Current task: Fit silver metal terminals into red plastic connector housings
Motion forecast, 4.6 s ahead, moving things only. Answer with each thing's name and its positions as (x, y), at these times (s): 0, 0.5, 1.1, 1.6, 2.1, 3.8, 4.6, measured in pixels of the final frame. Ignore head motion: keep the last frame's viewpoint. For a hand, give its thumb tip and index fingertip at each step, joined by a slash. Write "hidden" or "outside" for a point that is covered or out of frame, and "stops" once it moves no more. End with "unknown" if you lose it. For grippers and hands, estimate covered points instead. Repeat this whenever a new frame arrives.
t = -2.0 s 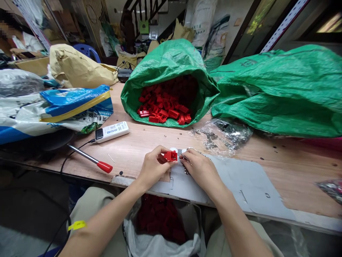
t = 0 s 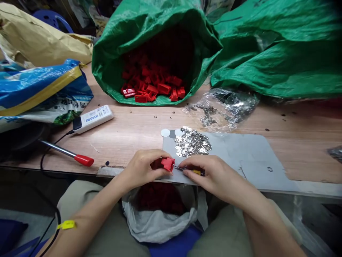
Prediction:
red plastic connector housing: (168, 164) (168, 165) (168, 164) (168, 163) (159, 146) hidden hidden
small yellow-handled screwdriver: (192, 171) (191, 171) (191, 170) hidden hidden (197, 123) hidden
left hand: (170, 172)/(172, 161) (171, 173)/(173, 161) (171, 173)/(171, 161) (172, 172)/(173, 162) (165, 148)/(159, 135) (172, 201)/(173, 196) (154, 138)/(154, 119)
right hand: (186, 170)/(177, 168) (186, 169)/(176, 170) (186, 168)/(181, 173) (182, 170)/(178, 175) (181, 161)/(173, 150) (181, 117)/(183, 107) (149, 125)/(156, 140)

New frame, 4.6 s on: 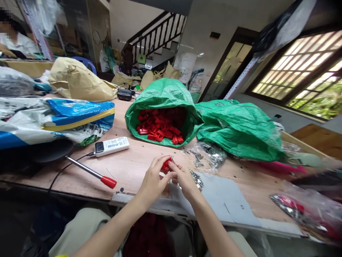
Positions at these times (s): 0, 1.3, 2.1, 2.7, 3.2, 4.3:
red plastic connector housing: (167, 165) (173, 183) (177, 186) (178, 189) (182, 203) (172, 193)
small yellow-handled screwdriver: hidden (207, 177) (191, 185) (192, 188) (193, 194) (191, 191)
left hand: (173, 170)/(172, 157) (177, 189)/(176, 181) (182, 190)/(181, 182) (182, 190)/(184, 184) (187, 211)/(188, 196) (178, 200)/(175, 193)
right hand: (168, 161)/(168, 173) (195, 175)/(194, 172) (183, 184)/(181, 182) (184, 182)/(185, 190) (189, 199)/(181, 199) (184, 190)/(184, 192)

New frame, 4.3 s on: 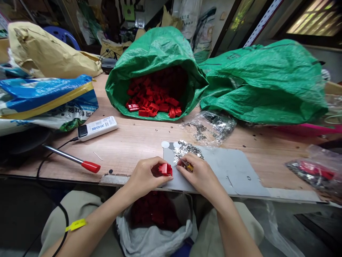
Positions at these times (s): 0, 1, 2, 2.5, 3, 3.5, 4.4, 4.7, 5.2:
small yellow-handled screwdriver: (188, 166) (191, 168) (183, 169) (182, 168) (183, 169) (182, 168) (181, 174) stops
right hand: (180, 166)/(180, 168) (182, 166)/(180, 169) (173, 168)/(175, 164) (171, 167)/(177, 164) (173, 167)/(177, 166) (173, 166)/(177, 166) (181, 174)/(177, 178) stops

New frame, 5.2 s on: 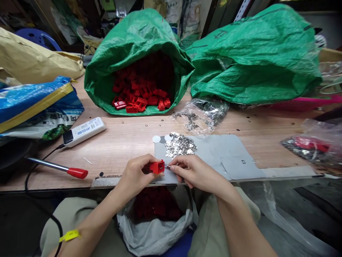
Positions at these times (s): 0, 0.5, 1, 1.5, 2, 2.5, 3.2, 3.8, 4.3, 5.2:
red plastic connector housing: (157, 167) (158, 166) (158, 167) (157, 164) (157, 164) (158, 166) (147, 151) (148, 154) (148, 154) hidden
left hand: (163, 173)/(161, 165) (163, 172)/(160, 165) (163, 173)/(161, 165) (163, 170)/(158, 164) (165, 171)/(158, 165) (164, 172)/(159, 168) (152, 147)/(148, 143) (145, 141)/(152, 153) (146, 141)/(153, 152) (170, 194)/(169, 199)
right hand: (170, 167)/(168, 173) (169, 168)/(170, 173) (169, 166)/(169, 174) (168, 168)/(168, 171) (166, 165)/(170, 167) (167, 166)/(170, 170) (168, 160)/(166, 158) (159, 164)/(150, 148) (159, 160)/(149, 149) (162, 104)/(169, 102)

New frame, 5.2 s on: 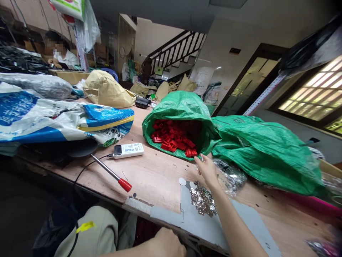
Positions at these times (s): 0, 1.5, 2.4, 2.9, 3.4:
red plastic connector housing: (194, 152) (173, 184) (178, 188) (177, 187) (177, 195)
small yellow-handled screwdriver: hidden (201, 199) (205, 167) (208, 189) (205, 197)
left hand: (182, 254)/outside (189, 181)/(182, 178) (189, 183)/(183, 181) (184, 178)/(183, 181) (191, 187)/(186, 187)
right hand: (195, 155)/(197, 155) (197, 194)/(194, 197) (206, 169)/(205, 172) (198, 182)/(194, 185) (193, 189)/(190, 189)

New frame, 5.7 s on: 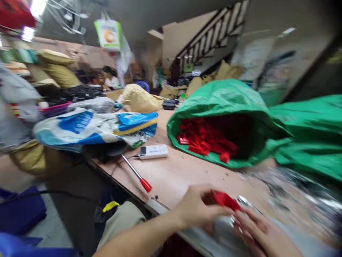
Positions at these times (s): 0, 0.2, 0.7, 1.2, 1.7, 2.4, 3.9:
red plastic connector housing: (227, 202) (213, 197) (215, 206) (214, 211) (212, 215) (213, 212) (218, 228)
small yellow-handled screwdriver: hidden (273, 229) (245, 237) (254, 236) (244, 237) (246, 223) (249, 241)
left hand: (237, 215)/(229, 201) (223, 204)/(216, 196) (223, 217)/(217, 202) (222, 222)/(215, 206) (221, 228)/(215, 212) (224, 226)/(210, 212) (226, 242)/(222, 225)

